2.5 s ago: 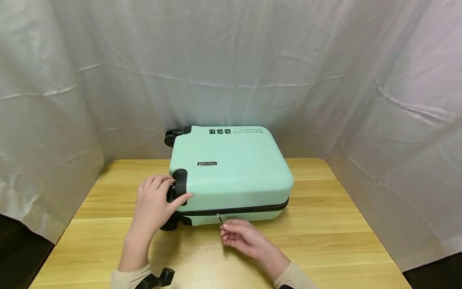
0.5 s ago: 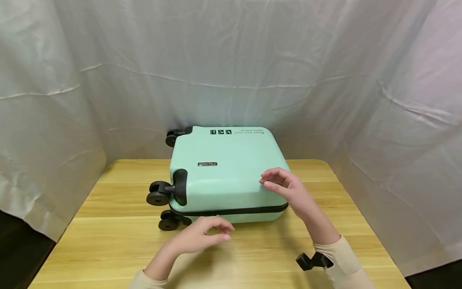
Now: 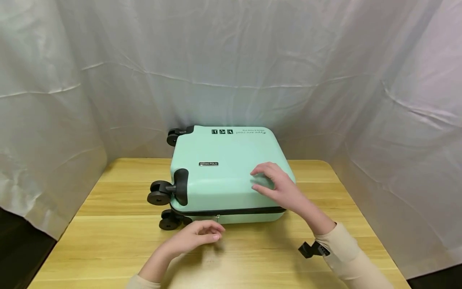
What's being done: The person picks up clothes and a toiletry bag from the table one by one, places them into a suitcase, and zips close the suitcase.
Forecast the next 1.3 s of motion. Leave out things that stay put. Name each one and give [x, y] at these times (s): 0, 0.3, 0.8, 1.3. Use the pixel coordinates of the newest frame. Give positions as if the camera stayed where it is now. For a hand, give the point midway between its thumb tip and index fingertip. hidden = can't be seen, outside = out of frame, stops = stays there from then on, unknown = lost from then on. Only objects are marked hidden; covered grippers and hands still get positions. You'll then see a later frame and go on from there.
left hand: [223, 233] [218, 231] [220, 224] unknown
right hand: [252, 182] [240, 186] [224, 184] unknown

